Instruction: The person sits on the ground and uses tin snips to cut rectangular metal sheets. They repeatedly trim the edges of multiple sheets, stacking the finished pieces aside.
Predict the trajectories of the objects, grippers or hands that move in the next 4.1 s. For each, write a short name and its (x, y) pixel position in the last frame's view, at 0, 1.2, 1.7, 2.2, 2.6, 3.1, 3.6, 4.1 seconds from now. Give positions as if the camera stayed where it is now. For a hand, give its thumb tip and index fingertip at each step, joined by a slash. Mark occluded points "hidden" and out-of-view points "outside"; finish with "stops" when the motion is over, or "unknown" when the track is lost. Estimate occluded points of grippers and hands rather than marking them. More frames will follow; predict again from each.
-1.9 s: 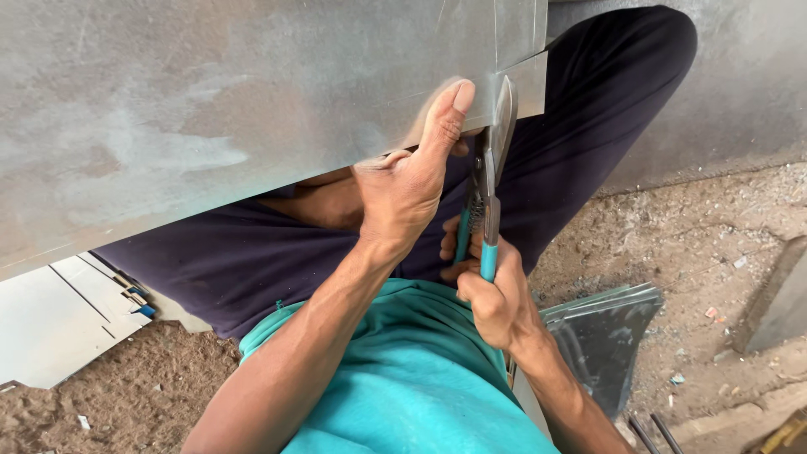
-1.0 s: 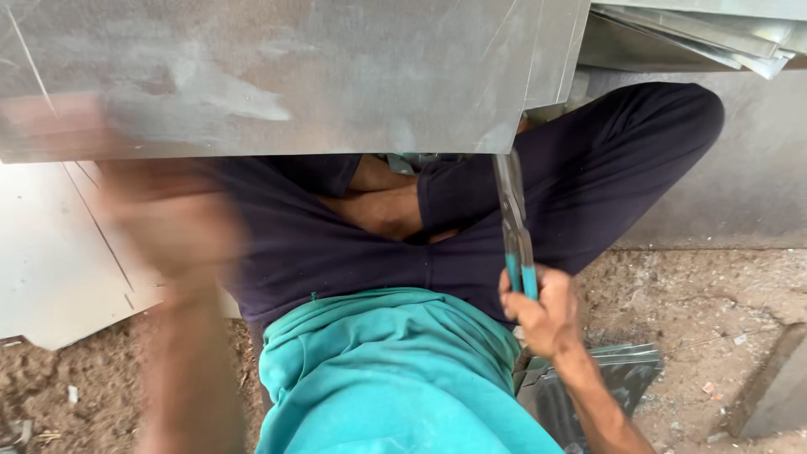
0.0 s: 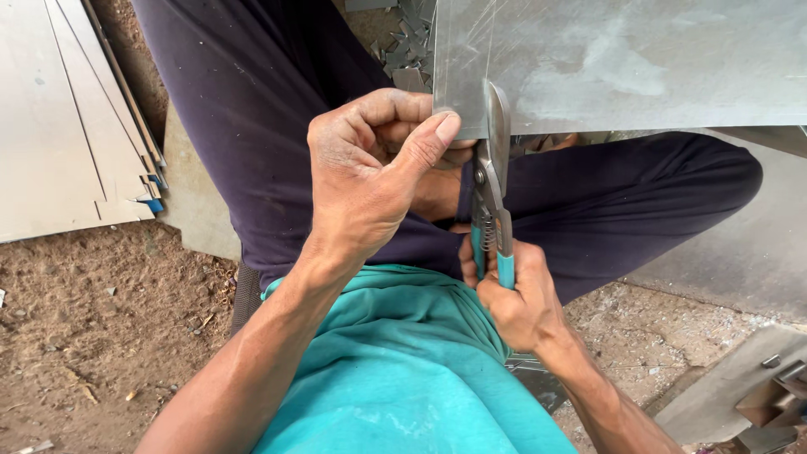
teal-handled tin snips: (492, 189) (587, 233) (573, 249) (501, 237) (487, 219) (502, 229) (541, 240) (511, 251)
smudged galvanized metal sheet: (624, 63) (522, 28) (529, 17) outside (666, 247) (669, 336) (660, 342) (660, 342)
smudged galvanized metal sheet: hidden hidden hidden hidden outside outside outside (640, 90)
left hand: (437, 132)/(438, 128) (613, 169)/(603, 163) (627, 155)/(605, 144) (558, 117)/(557, 103) (582, 319)/(562, 309) (606, 361)/(601, 345) (565, 45)/outside (572, 188)/(605, 109)
right hand: (487, 283)/(459, 253) (512, 301)/(503, 253) (530, 303)/(526, 291) (472, 287)/(468, 279) (450, 282)/(463, 265) (458, 277)/(447, 267) (495, 280)/(479, 269) (496, 304)/(505, 294)

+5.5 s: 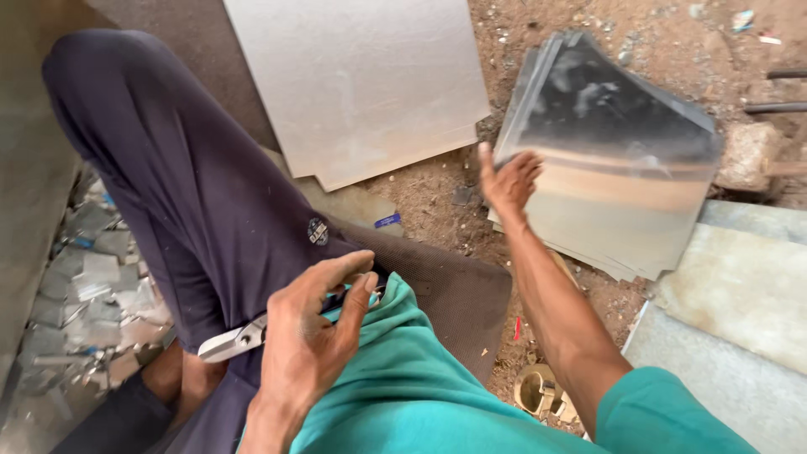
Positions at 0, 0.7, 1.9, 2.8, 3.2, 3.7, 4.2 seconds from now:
teal-handled tin snips: (267, 330) (210, 334) (212, 333) (215, 286) stops
smudged galvanized metal sheet: (359, 76) (359, 76) (359, 76) (359, 76) outside (499, 8) (487, 4)
shiny notched metal sheet: (614, 161) outside outside hidden hidden hidden hidden
left hand: (370, 282)/(363, 254) (456, 270)/(417, 175) outside outside outside (45, 320)/(62, 312) (86, 332)/(98, 326)
right hand: (485, 151)/(534, 151) (677, 110)/(695, 89) (140, 336)/(111, 281) (338, 78)/(366, 67) (434, 106)/(443, 111) (604, 98)/(613, 85) (472, 155)/(524, 92)

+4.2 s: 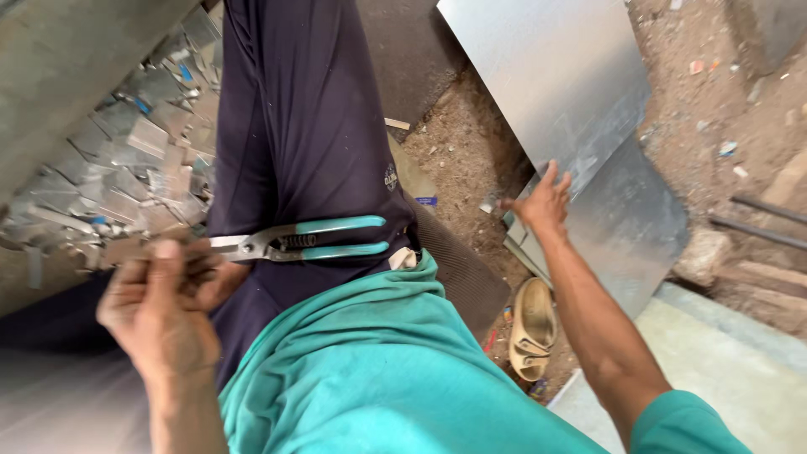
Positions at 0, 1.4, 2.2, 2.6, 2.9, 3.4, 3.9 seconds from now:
teal-handled tin snips: (288, 242) (264, 233) (177, 256) (161, 294) (117, 287) (142, 265) (225, 193)
smudged galvanized metal sheet: (555, 82) (537, 38) stops
left hand: (171, 244)/(179, 241) outside outside outside outside outside (11, 238)/(74, 247)
right hand: (500, 198)/(558, 159) (353, 252)/(330, 212) (275, 335)/(236, 290) (238, 383)/(217, 312) (205, 375)/(179, 313) (230, 325)/(221, 323) (282, 298)/(250, 249)

